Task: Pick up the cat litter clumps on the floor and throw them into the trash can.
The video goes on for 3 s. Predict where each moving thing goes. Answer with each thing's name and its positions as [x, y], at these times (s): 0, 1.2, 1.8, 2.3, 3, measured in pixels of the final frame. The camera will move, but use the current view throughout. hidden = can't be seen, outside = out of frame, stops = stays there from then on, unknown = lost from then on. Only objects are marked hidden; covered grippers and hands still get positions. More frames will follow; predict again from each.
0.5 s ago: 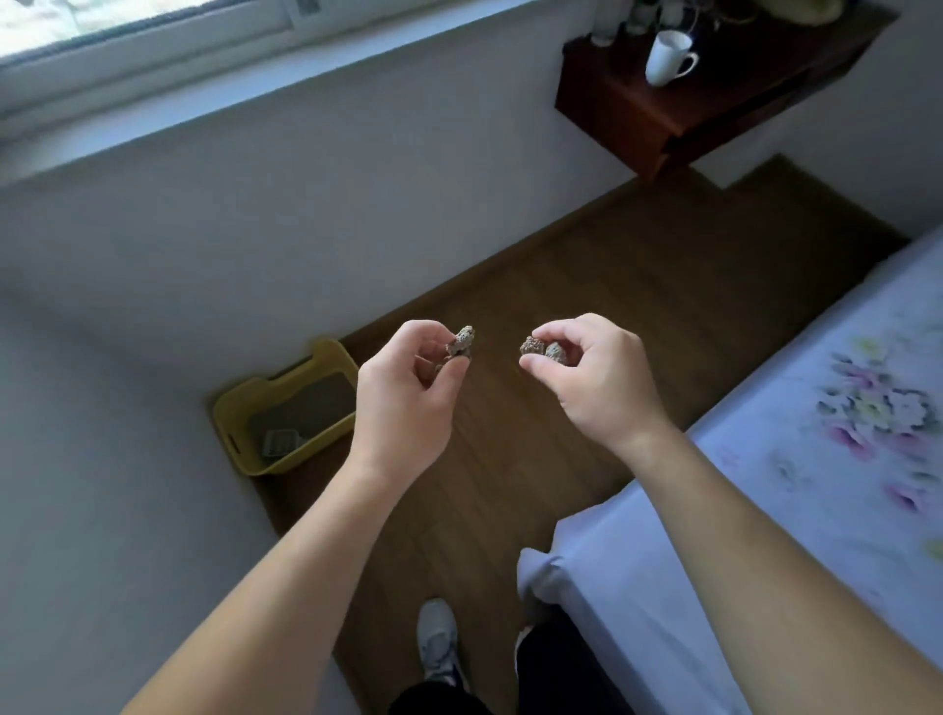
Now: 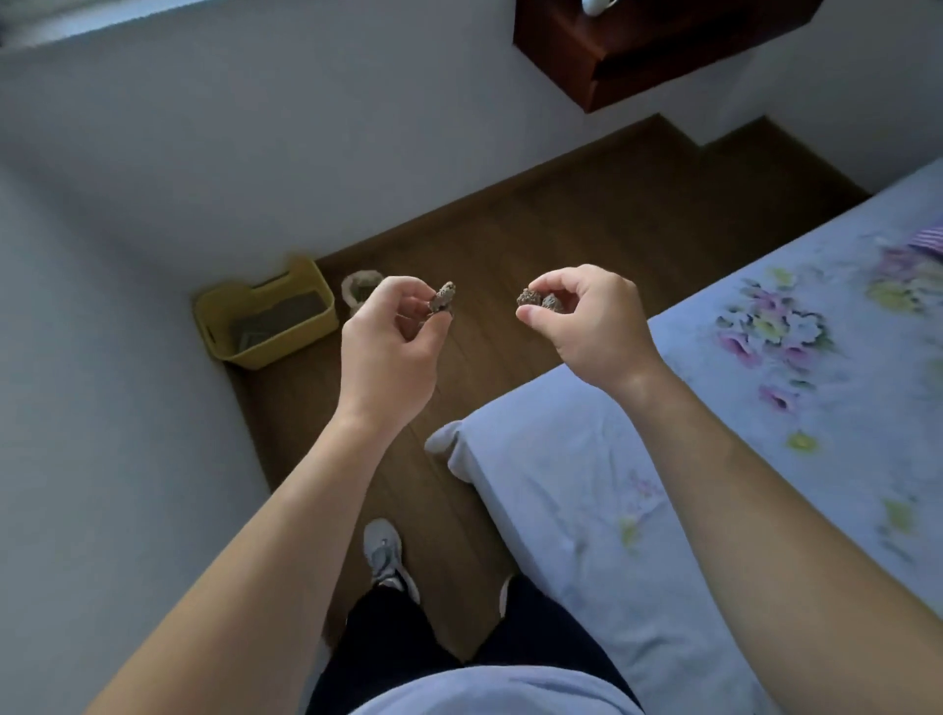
gray cat litter clumps: [442, 298] hidden hidden hidden outside
gray cat litter clumps: [539, 301] hidden hidden hidden outside

